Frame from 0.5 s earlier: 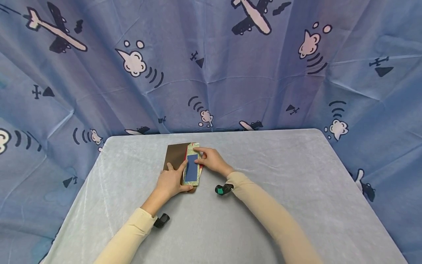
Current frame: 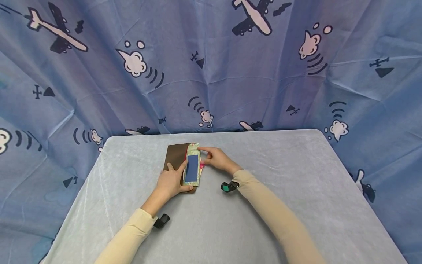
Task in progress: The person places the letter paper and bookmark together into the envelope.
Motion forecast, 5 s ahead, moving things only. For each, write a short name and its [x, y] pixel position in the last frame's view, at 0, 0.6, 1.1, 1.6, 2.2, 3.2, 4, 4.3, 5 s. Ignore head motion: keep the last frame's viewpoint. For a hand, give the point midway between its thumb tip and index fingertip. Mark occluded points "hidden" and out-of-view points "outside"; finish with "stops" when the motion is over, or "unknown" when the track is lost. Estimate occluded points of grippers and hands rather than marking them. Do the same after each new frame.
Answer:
right hand: [206, 155] [204, 157] [204, 156] [204, 156] [203, 156] [199, 156] stops

